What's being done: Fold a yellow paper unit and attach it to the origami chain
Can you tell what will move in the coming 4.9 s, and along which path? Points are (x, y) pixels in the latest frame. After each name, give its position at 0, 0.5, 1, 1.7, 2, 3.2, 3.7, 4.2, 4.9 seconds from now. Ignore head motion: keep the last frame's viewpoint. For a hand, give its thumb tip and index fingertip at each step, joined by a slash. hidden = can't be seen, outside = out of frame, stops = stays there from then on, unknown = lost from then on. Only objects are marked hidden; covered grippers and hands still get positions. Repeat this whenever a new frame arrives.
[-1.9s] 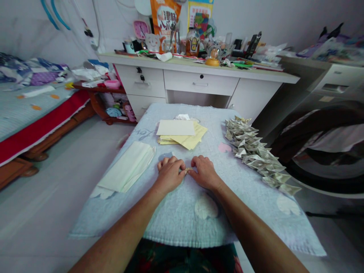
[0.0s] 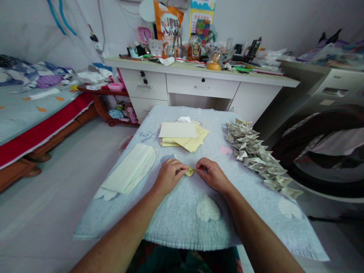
small folded yellow paper unit: (190, 171) (189, 167) (189, 164) (191, 168) stops
left hand: (187, 171)/(189, 171) (184, 165)/(185, 165) (181, 160)/(181, 162) (190, 170)/(188, 171) (187, 167)/(186, 168) (187, 165)/(187, 167) (182, 159)/(186, 163) (186, 163)/(187, 160) (190, 171)/(191, 162)
right hand: (198, 170)/(197, 172) (198, 166)/(198, 168) (194, 170)/(195, 162) (189, 170)/(191, 171) (190, 168)/(191, 172) (192, 167)/(190, 170) (191, 171)/(191, 167) (192, 166)/(192, 167) (189, 169)/(192, 170)

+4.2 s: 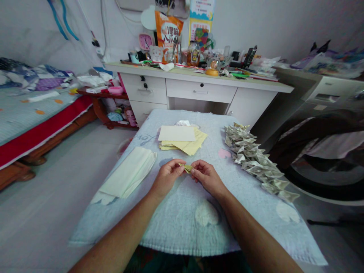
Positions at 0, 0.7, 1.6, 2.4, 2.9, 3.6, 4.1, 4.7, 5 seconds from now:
small folded yellow paper unit: (188, 168) (189, 171) (189, 172) (189, 171) (190, 168) (189, 168) (188, 169) (195, 165) (239, 154)
left hand: (185, 167)/(186, 164) (189, 174)/(189, 165) (191, 177)/(191, 167) (191, 176)/(190, 165) (189, 172)/(188, 162) stops
right hand: (191, 170)/(191, 170) (188, 173)/(191, 174) (188, 172)/(190, 174) (189, 172)/(191, 174) (193, 173)/(194, 170) (188, 175)/(190, 172) (191, 174)/(191, 171) (203, 174)/(201, 176) (245, 160)/(243, 161)

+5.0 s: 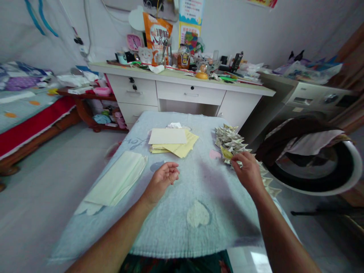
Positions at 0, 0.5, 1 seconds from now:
small folded yellow paper unit: (227, 155) (238, 156) (235, 156)
left hand: (178, 173)/(178, 167) (180, 177)/(180, 173) (147, 182)/(150, 172)
right hand: (233, 160)/(231, 161) (244, 158)/(244, 156) (186, 178)/(186, 180)

